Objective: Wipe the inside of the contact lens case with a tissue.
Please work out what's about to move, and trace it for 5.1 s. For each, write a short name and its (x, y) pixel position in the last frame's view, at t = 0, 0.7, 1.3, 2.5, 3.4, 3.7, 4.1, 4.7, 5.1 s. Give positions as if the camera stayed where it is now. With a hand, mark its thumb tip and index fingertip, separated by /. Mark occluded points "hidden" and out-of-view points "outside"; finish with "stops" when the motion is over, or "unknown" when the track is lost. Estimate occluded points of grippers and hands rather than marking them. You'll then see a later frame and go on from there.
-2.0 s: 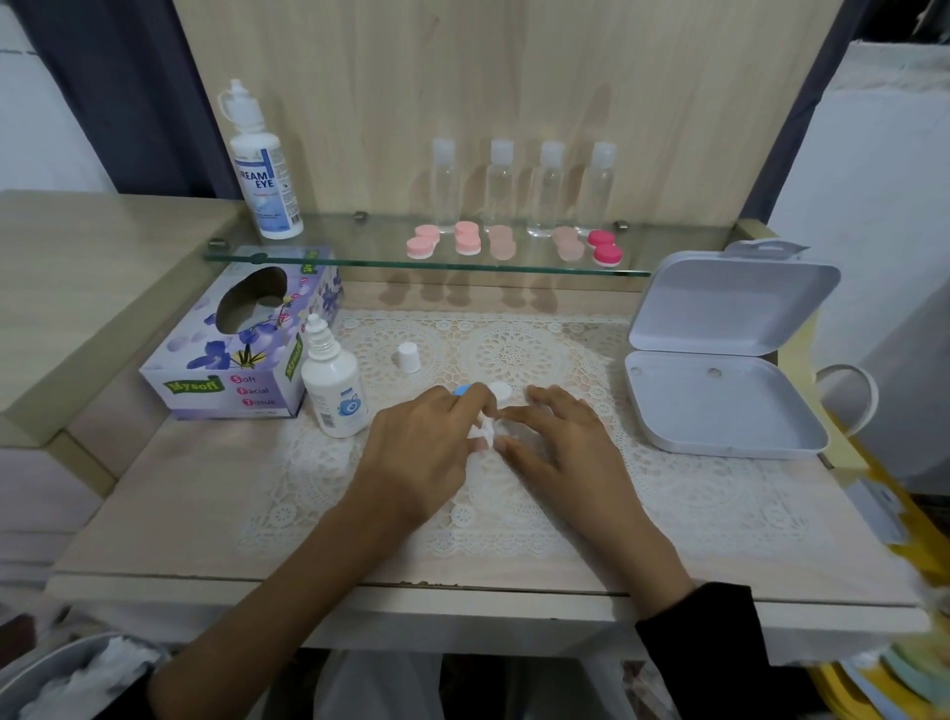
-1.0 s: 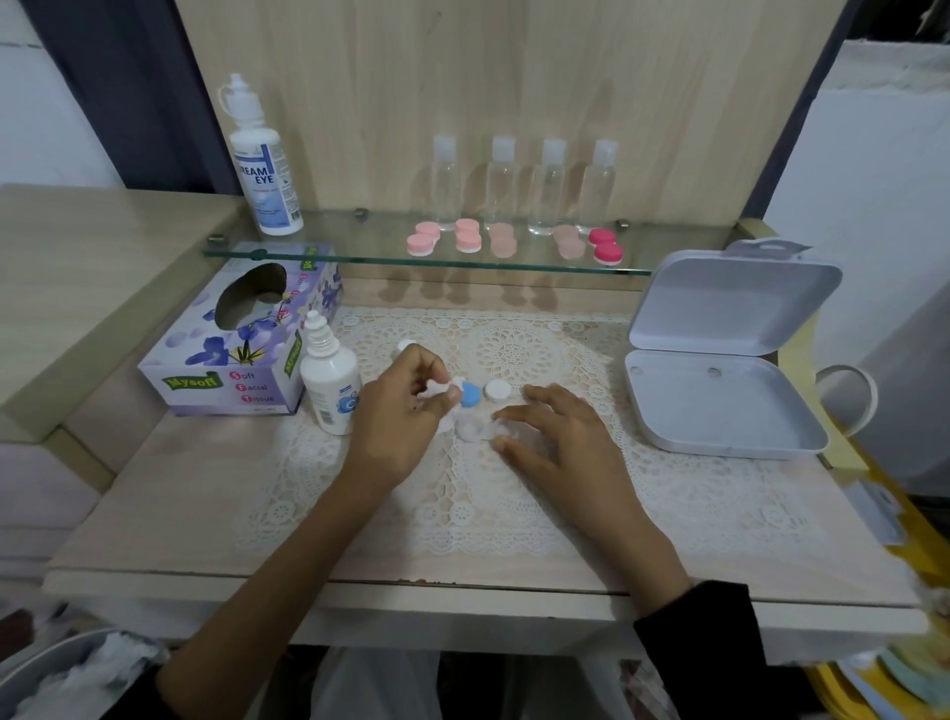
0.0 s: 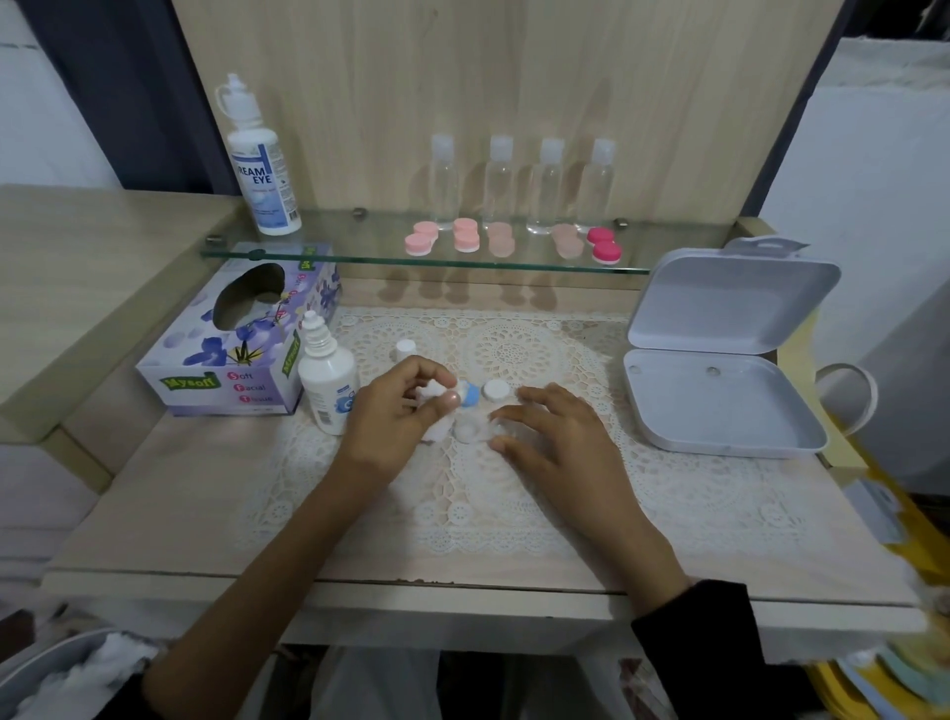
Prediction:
white tissue: (436, 401) (455, 429) (439, 415) (459, 441) (540, 407) (507, 422) (505, 435) (505, 430) (545, 407)
left hand: (460, 395)/(458, 385) (480, 444)/(473, 415) (467, 420)/(461, 396) (468, 447)/(476, 432) (498, 450)/(488, 408) stops
right hand: (498, 434)/(493, 412) (502, 440)/(499, 415) (502, 438)/(499, 414) (495, 437)/(496, 409) (546, 383)/(535, 393) (501, 420)/(516, 422) (502, 438)/(501, 432) (499, 435)/(495, 434) (521, 402)/(513, 408)

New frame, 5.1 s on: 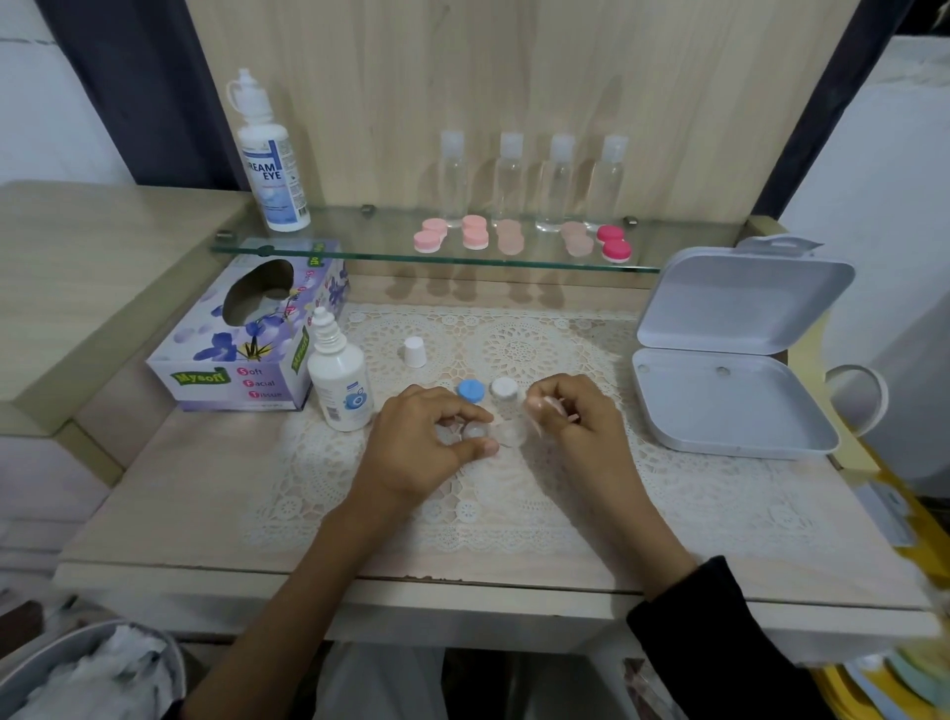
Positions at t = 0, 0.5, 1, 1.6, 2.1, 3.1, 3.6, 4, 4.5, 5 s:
white tissue: (554, 405) (503, 422) (522, 405) (506, 423) (508, 410) (485, 410) (492, 409) (498, 410) (493, 405) (504, 408)
clear contact lens case: (488, 434) (490, 434) (492, 429) (476, 427) (480, 419) (476, 419) (479, 418) (481, 419) (483, 421) (480, 414)
left hand: (501, 445)/(495, 413) (503, 445)/(499, 410) (498, 447)/(490, 416) (486, 438)/(480, 403) (488, 428)/(474, 404) (489, 438)/(478, 397) (485, 439)/(475, 398) (487, 436)/(476, 397) (489, 440)/(478, 400) (483, 434)/(475, 396)
right hand: (529, 400)/(522, 406) (513, 408)/(502, 416) (533, 398)/(526, 412) (500, 425)/(496, 415) (514, 400)/(504, 386) (503, 407)/(494, 409) (520, 410)/(505, 412) (516, 411)/(511, 410) (521, 407)/(506, 406) (532, 417)/(520, 414)

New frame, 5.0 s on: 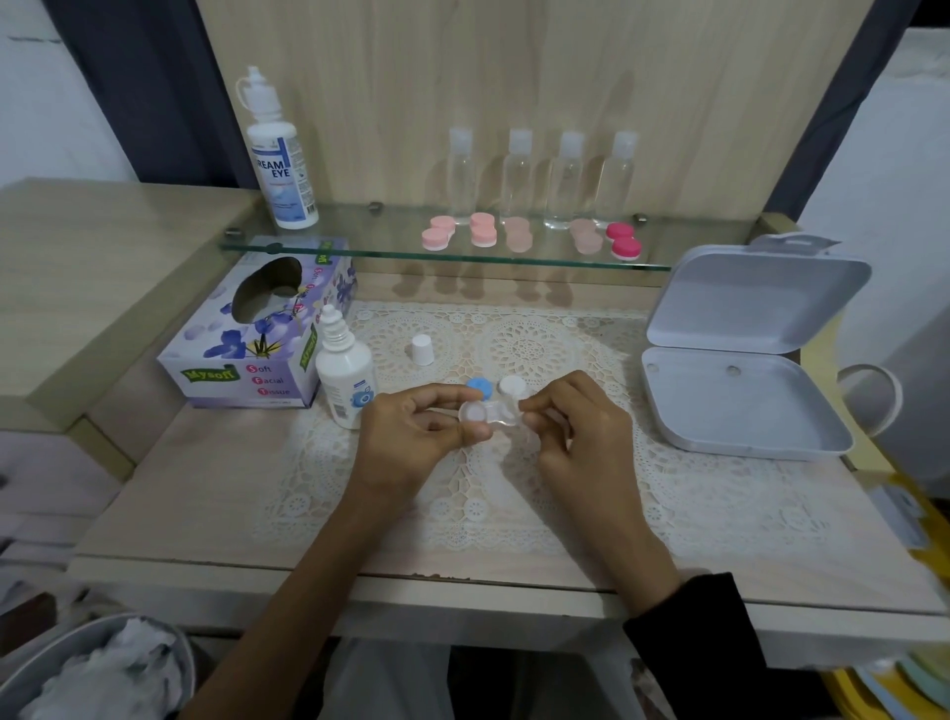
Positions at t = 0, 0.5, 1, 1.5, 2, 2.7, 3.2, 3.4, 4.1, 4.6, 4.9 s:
white tissue: (512, 407) (523, 433) (517, 445) (501, 403) (536, 423) (548, 406) (535, 417) (479, 432) (94, 648) outside outside
clear contact lens case: (488, 413) (495, 407) (490, 415) (492, 418) (502, 413) (507, 417) (499, 424) stops
left hand: (491, 432)/(483, 395) (497, 428)/(486, 389) (474, 401)/(478, 382) (485, 412)/(475, 399) (493, 432)/(483, 410) (502, 434)/(498, 410) (493, 428)/(499, 403) (460, 440)/(467, 416) (39, 559)/(69, 535) outside outside
right hand: (540, 415)/(528, 413) (523, 402)/(506, 415) (498, 444)/(507, 427) (508, 409)/(500, 392) (535, 401)/(529, 389) (554, 396)/(546, 384) (540, 400)/(526, 393) (502, 429)/(487, 425) (133, 633)/(104, 629) outside outside

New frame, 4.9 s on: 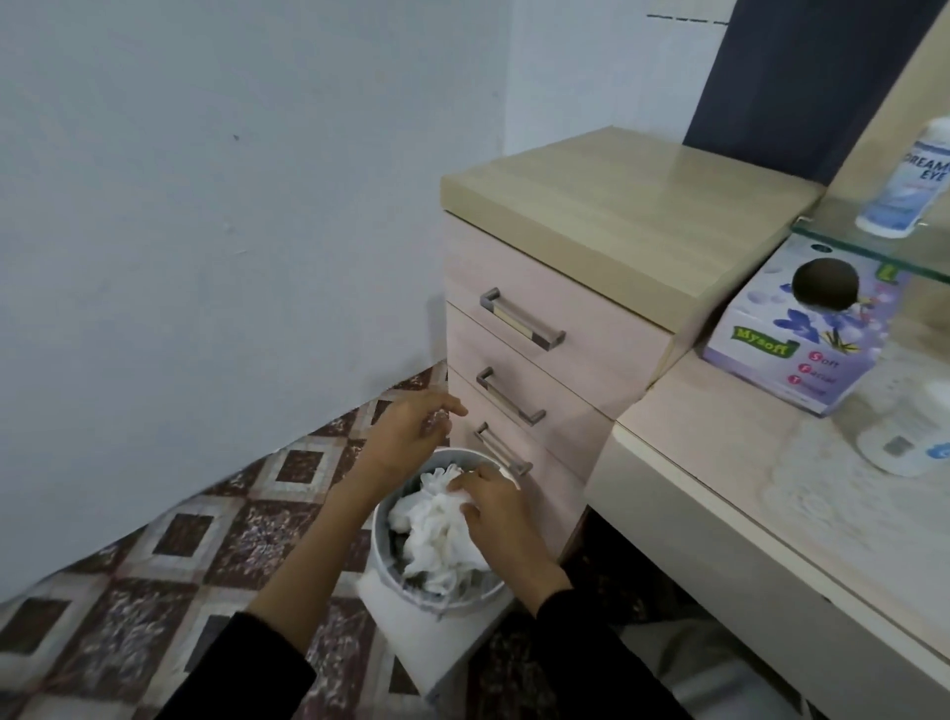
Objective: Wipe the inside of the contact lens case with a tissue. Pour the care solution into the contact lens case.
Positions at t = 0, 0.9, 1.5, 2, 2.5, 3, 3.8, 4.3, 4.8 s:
small white solution bottle: (914, 430) (914, 430) (914, 430) (914, 430) (914, 430) outside outside outside outside
left hand: (443, 423)/(462, 414) (678, 394)/(699, 400) outside outside outside outside (907, 487)/outside (926, 500)/outside (944, 492)/outside
right hand: (466, 499)/(446, 480) (715, 489)/(698, 460) outside outside outside outside stops

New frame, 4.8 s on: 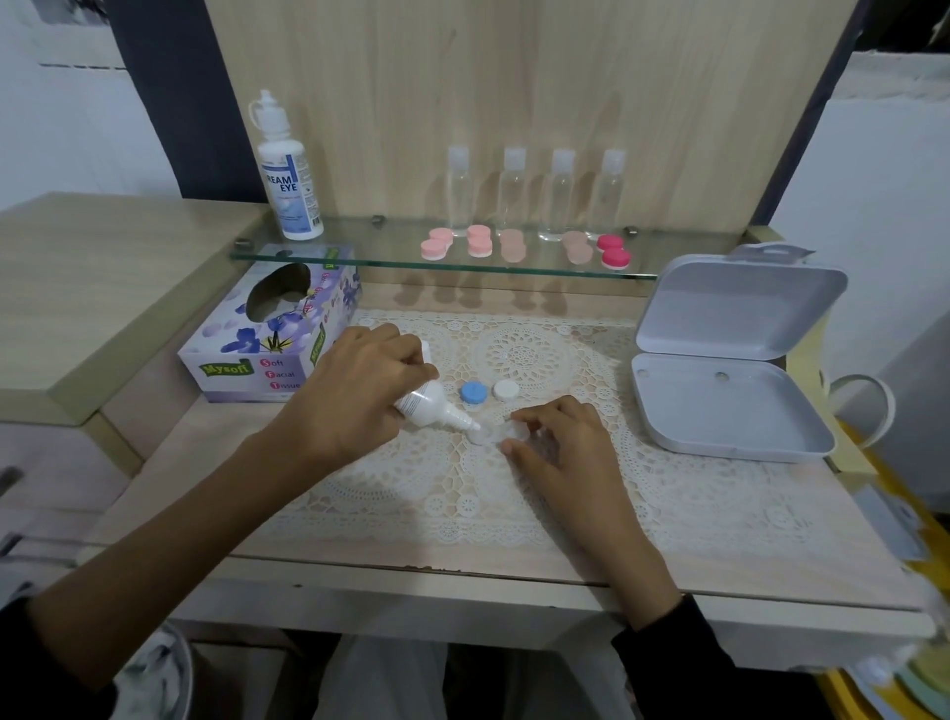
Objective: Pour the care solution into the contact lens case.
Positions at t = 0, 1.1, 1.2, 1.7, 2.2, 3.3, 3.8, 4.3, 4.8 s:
small white solution bottle: (420, 401) (454, 398) (455, 398) (457, 400) (455, 401) (360, 362) stops
blue lens case cap: (472, 390) (472, 390) (472, 390) (472, 390) (472, 390) (472, 390) (472, 390) (474, 396) (478, 423)
left hand: (390, 422)/(428, 380) (417, 422)/(459, 376) (420, 419)/(462, 375) (426, 417)/(458, 380) (432, 421)/(458, 382) (390, 382)/(356, 342) (416, 407)/(388, 354) (465, 400)/(486, 380) (476, 428)/(493, 395)

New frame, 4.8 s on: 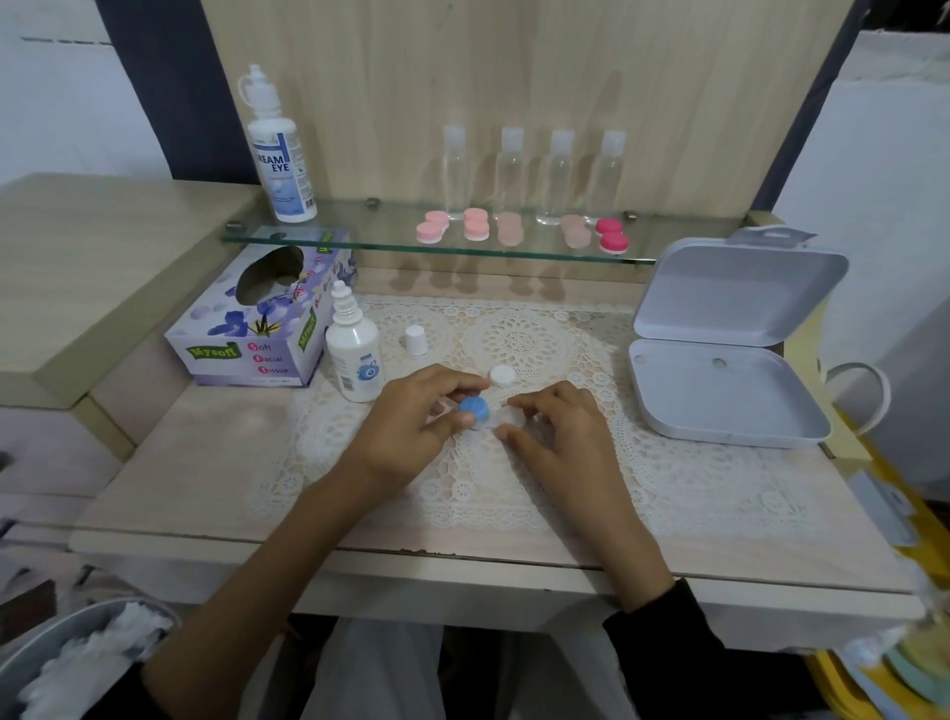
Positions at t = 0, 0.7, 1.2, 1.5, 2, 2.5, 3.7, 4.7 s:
left hand: (472, 413)/(489, 380) (471, 420)/(499, 396) (489, 422)/(490, 393) (468, 426)/(497, 399) (487, 421)/(492, 396) (494, 422)/(490, 398) (485, 422)/(492, 400) (477, 424)/(495, 402)

